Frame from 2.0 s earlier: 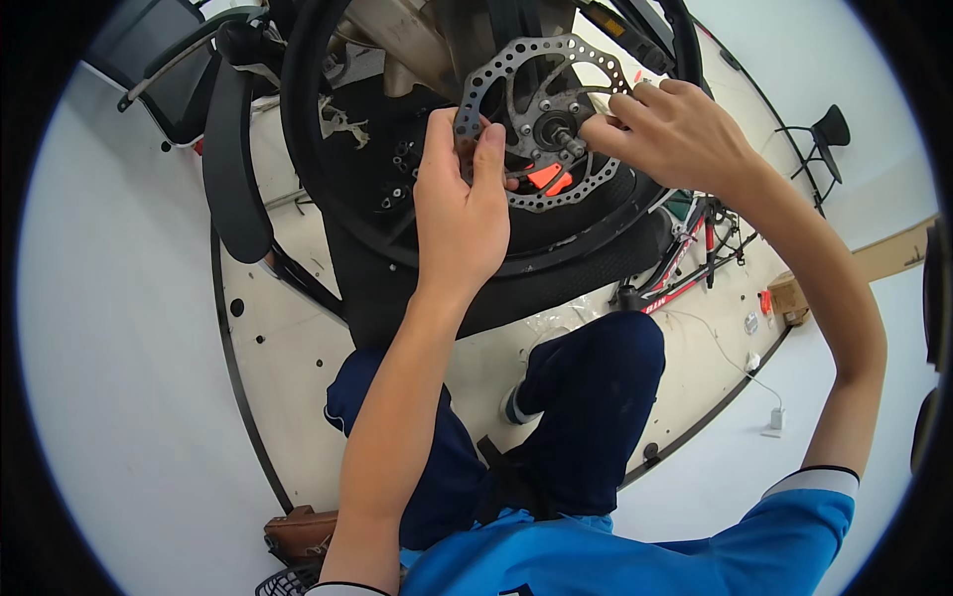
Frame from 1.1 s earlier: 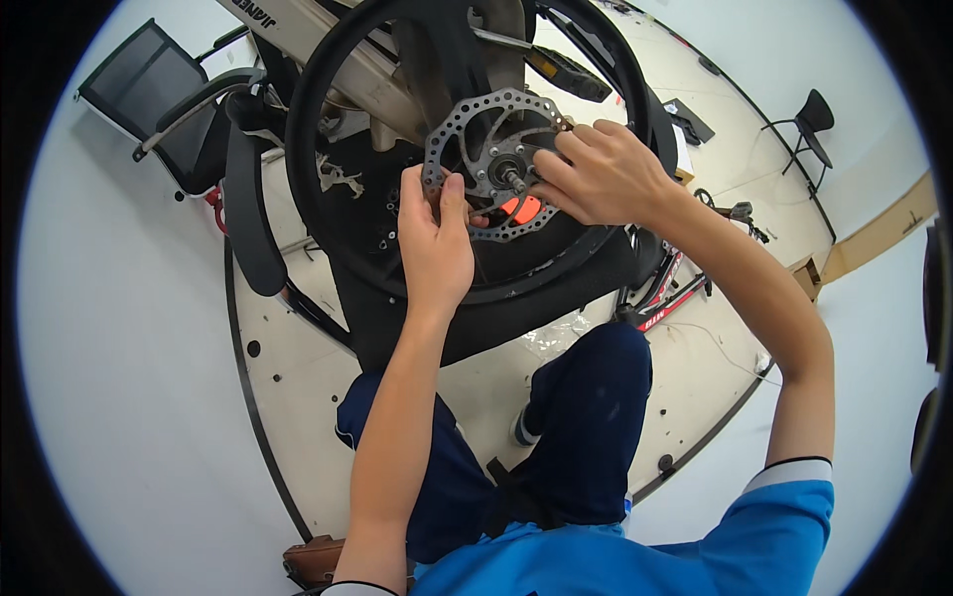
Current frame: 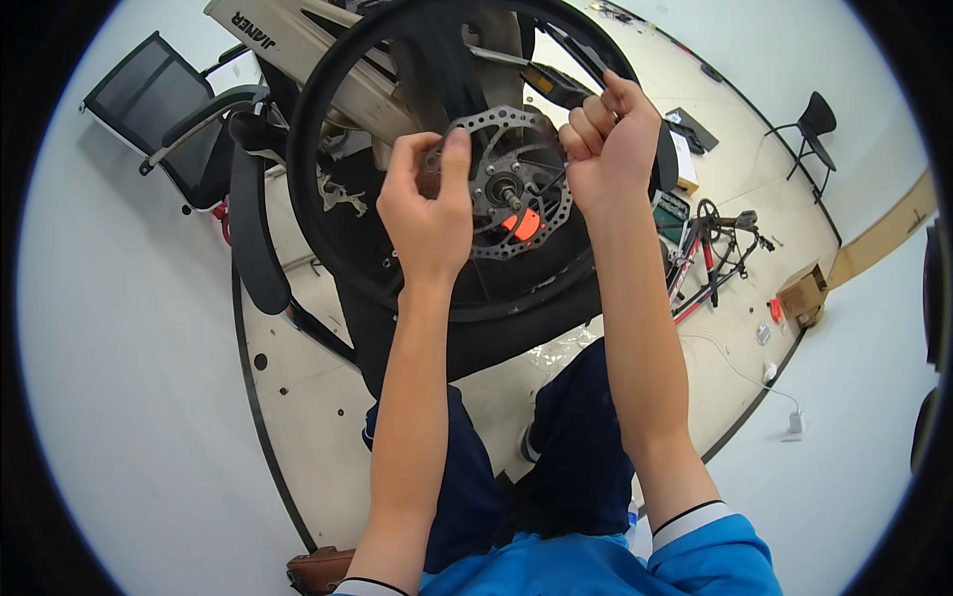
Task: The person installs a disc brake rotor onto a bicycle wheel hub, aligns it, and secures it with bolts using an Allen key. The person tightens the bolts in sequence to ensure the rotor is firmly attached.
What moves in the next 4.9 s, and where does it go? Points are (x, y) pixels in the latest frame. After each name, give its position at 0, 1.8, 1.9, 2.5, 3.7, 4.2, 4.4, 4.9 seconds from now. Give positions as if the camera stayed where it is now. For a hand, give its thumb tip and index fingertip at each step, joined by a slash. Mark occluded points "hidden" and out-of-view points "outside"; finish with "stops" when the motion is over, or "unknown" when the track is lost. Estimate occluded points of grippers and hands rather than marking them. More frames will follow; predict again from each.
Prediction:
black Allen key: (551, 183) (502, 137) (501, 138) (496, 139) hidden hidden hidden (496, 141)
left hand: (457, 133)/(454, 148) (500, 110)/(480, 130) (498, 111)/(479, 133) (490, 111)/(474, 130) (451, 96)/(471, 120) (375, 188)/(399, 178) (397, 190)/(407, 178) (464, 193)/(465, 176)
right hand: (609, 74)/(619, 112) (538, 58)/(559, 92) (532, 60)/(551, 91) (514, 70)/(523, 108) (431, 109)/(456, 133) (408, 214)/(440, 220) (402, 183)/(431, 195) (524, 11)/(551, 79)

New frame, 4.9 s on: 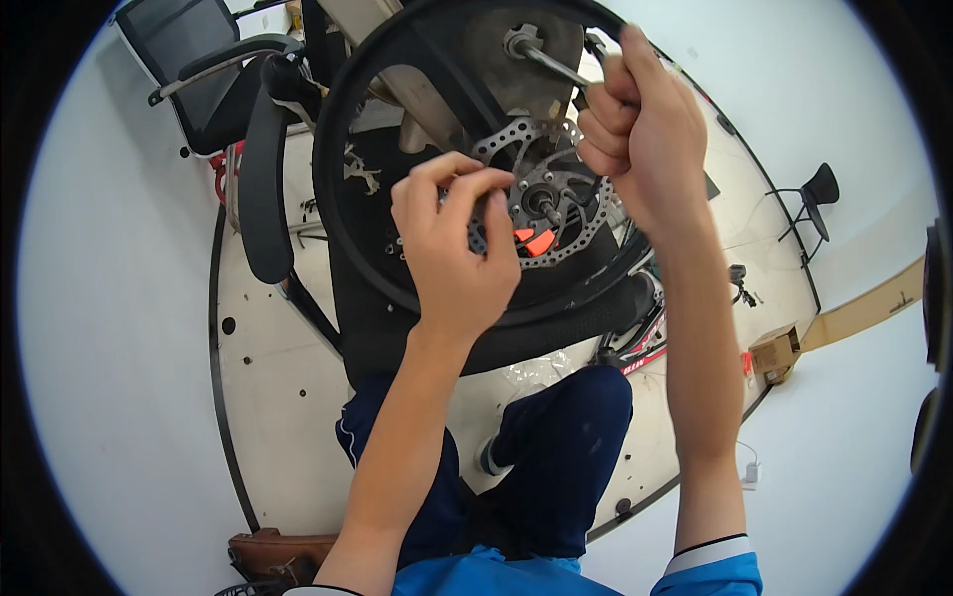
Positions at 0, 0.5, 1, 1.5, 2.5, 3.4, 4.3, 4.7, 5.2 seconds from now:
black Allen key: (557, 155) (575, 177) (574, 187) (567, 183) (573, 185) (569, 181) (587, 170) (563, 148) (554, 161)
left hand: (502, 198)/(508, 181) (507, 221)/(547, 184) (553, 192)/(549, 173) (547, 189)/(544, 180) (526, 182)/(541, 165) (543, 189)/(550, 173) stops
right hand: (619, 37)/(628, 111) (675, 104)/(643, 137) (672, 184)/(643, 188) (645, 138)/(639, 175) (624, 114)/(643, 151) (634, 141)/(636, 163) (645, 119)/(656, 139) (601, 56)/(606, 81) (507, 39)/(536, 83)

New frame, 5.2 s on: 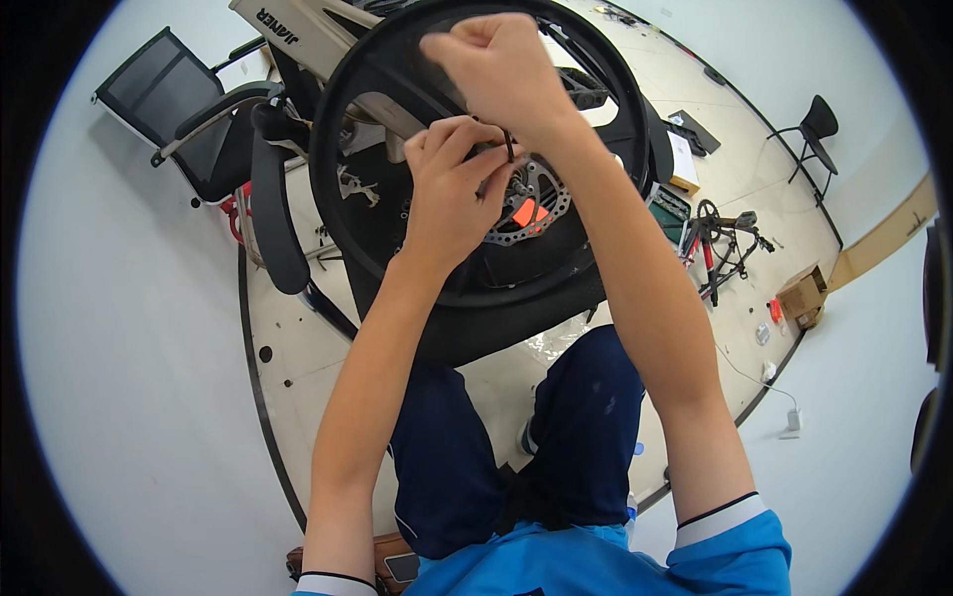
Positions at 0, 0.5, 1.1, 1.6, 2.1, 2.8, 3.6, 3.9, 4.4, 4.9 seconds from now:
black Allen key: (508, 143) (561, 225) (537, 222) (558, 204) (565, 196) (534, 187) (555, 210) (540, 219) stops
left hand: (507, 166)/(510, 152) (520, 228)/(531, 212) (507, 209)/(518, 191) (518, 203)/(523, 189) (528, 196)/(529, 192) (526, 197)/(522, 202) (529, 196)/(529, 188) (522, 200)/(526, 187) (516, 203)/(525, 189) (523, 198)/(529, 191)
right hand: (441, 51)/(476, 80) (619, 176)/(626, 216) (602, 212)/(597, 242) (611, 169)/(615, 190) (620, 144)/(624, 165) (488, 77)/(508, 107) (569, 217)/(575, 212) (551, 233)/(552, 228) (537, 235)/(528, 260) (546, 225)/(538, 248)

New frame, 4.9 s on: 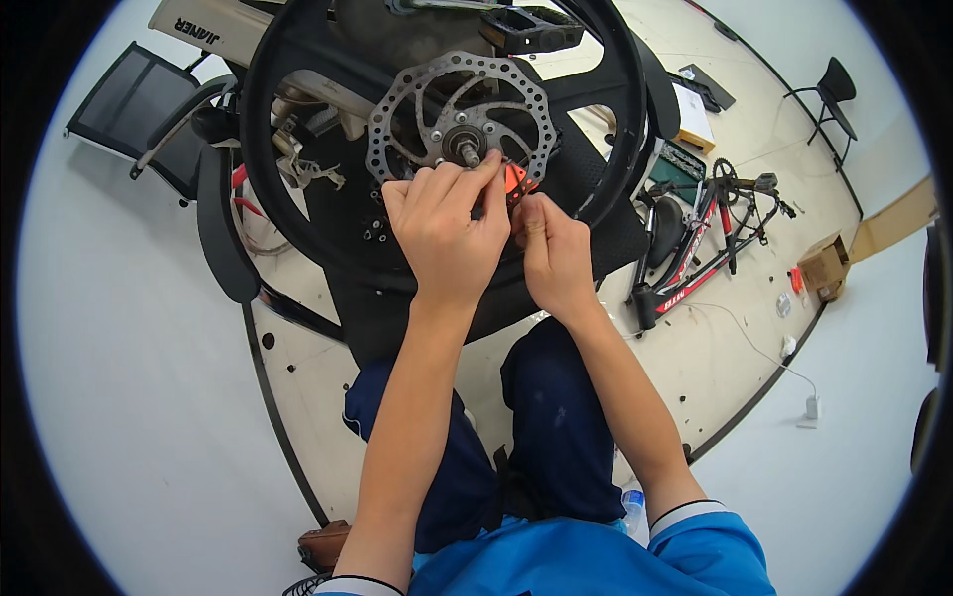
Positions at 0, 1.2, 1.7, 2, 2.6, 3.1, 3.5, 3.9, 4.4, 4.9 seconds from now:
black Allen key: (512, 197) (507, 190) (507, 190) (505, 189) (521, 158) (518, 202) (480, 213) (474, 214) (488, 212) (499, 194)
left hand: (491, 169)/(496, 160) (484, 174)/(494, 159) (487, 170)/(495, 155) (485, 168)/(492, 153) (483, 169)/(486, 156) (474, 189)/(480, 175) (455, 190)/(465, 176) (456, 187)/(468, 170) (458, 189)/(463, 172) (465, 188)/(460, 176)
right hand: (524, 198)/(518, 225) (510, 214)/(512, 228) (507, 209)/(507, 237) (511, 205)/(518, 248) (540, 156)/(572, 171) (536, 210)/(536, 224) (489, 238)/(484, 248) (477, 229)/(468, 266) (501, 223)/(513, 254) (519, 204)/(525, 249)

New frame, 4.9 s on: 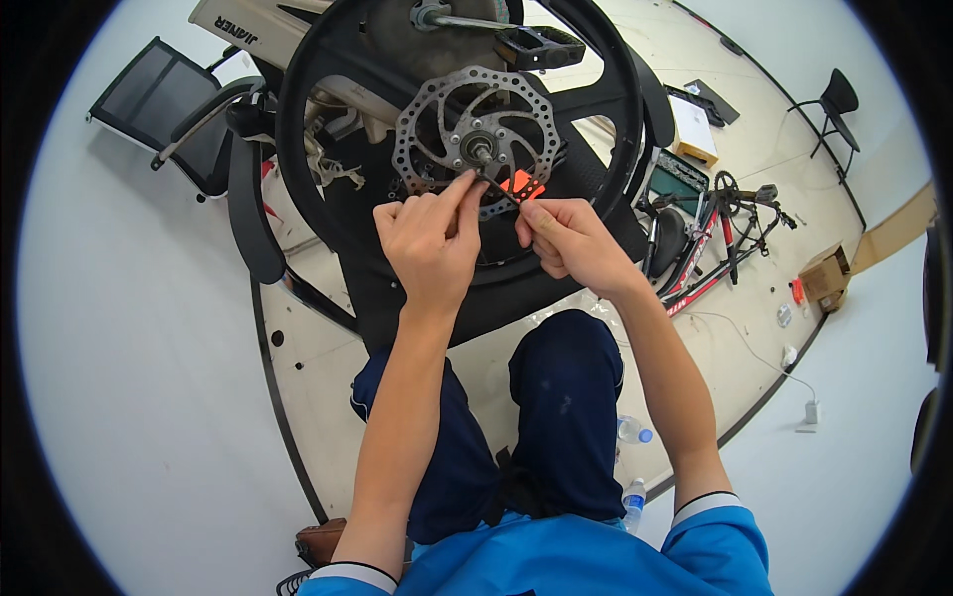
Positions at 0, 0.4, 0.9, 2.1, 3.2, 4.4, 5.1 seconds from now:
black Allen key: (508, 195) (503, 205) (488, 212) (490, 194) (480, 180) (486, 180) (459, 177)
left hand: (477, 189)/(473, 177) (477, 188)/(480, 174) (469, 186)/(477, 175) (476, 188)/(480, 177) (483, 191)/(477, 182) (492, 192)/(495, 202) (458, 186)/(458, 196)
right hand: (525, 204)/(531, 246) (521, 216)/(526, 258) (502, 221)/(506, 263) (501, 205)/(492, 237) (486, 207)/(446, 227) (502, 206)/(486, 218) (465, 206)/(425, 241)

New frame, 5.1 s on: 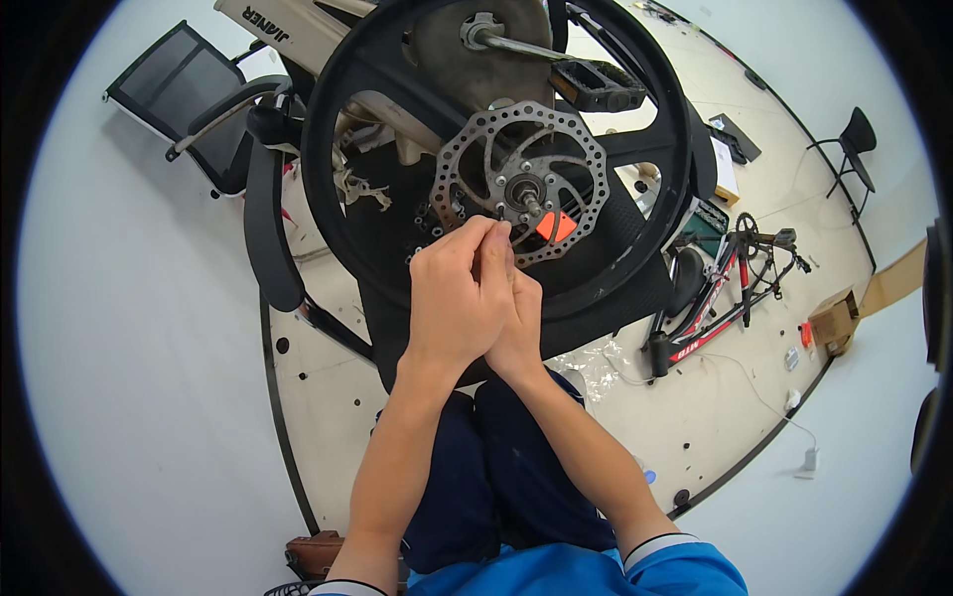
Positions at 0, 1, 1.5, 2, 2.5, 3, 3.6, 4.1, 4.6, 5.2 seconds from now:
black Allen key: (502, 218) (509, 216) (508, 194) (505, 182) (508, 181) (505, 194) (527, 235) (563, 286) (584, 270) (591, 311)
left hand: (501, 229)/(499, 239) (497, 208)/(521, 242) (509, 205)/(501, 218) (505, 198)/(492, 216) (507, 194)/(501, 206) (513, 210)/(514, 226) (527, 248)/(532, 247) (559, 291)/(571, 281) (580, 291)/(590, 266) (564, 297)/(581, 275)
right hand: (505, 250)/(457, 280) (521, 227)/(523, 278) (512, 222)/(462, 263) (503, 219)/(442, 239) (514, 209)/(468, 260) (522, 233)/(503, 249) (537, 257)/(501, 286) (543, 289)/(541, 263) (541, 248)/(553, 224) (534, 255)/(543, 230)

